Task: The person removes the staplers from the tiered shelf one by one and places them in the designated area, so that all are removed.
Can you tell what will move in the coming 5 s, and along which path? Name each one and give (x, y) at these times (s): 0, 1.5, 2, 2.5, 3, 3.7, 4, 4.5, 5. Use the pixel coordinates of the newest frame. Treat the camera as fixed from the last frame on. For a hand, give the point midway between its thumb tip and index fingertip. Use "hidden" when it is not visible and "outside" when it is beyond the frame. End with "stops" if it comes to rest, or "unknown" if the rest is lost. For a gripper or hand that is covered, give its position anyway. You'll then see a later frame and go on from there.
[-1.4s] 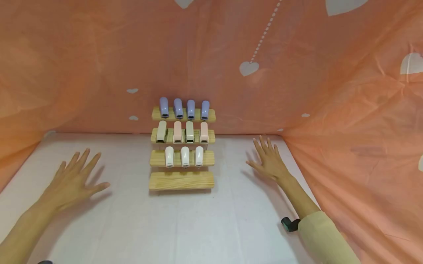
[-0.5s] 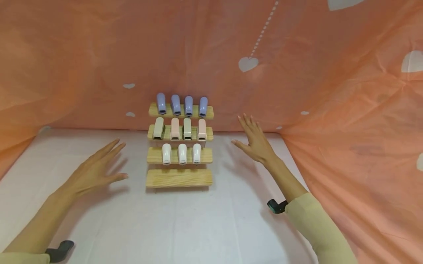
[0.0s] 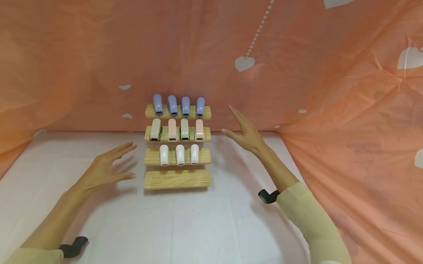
small purple stapler: (200, 107) (200, 106) (208, 107) (218, 112) (222, 122) (220, 134) (220, 137) (218, 143) (218, 143)
left hand: (133, 162) (149, 157) stops
right hand: (222, 118) (196, 106) (205, 106) (215, 110) (219, 122) (218, 134) (217, 137) (216, 142) (215, 142)

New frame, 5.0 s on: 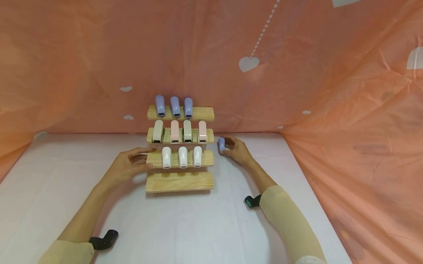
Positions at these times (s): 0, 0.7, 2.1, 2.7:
right hand: (218, 144) (219, 135) (212, 109) (196, 106)

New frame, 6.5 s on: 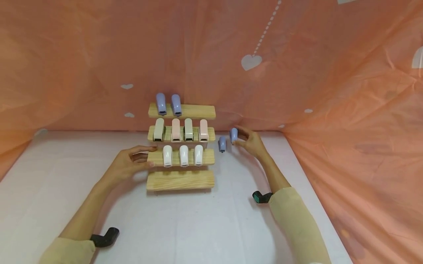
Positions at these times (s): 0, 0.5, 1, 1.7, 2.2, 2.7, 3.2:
small purple stapler: (234, 136) (231, 141) stops
right hand: (231, 134) (228, 140) (226, 142) (228, 132) (225, 121) (215, 111) (197, 105)

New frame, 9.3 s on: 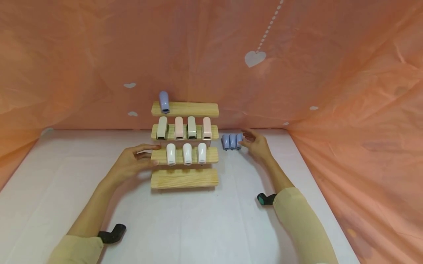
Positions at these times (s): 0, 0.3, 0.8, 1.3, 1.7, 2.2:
right hand: (238, 136) (237, 131) (230, 119) (215, 111) (200, 105) (181, 100)

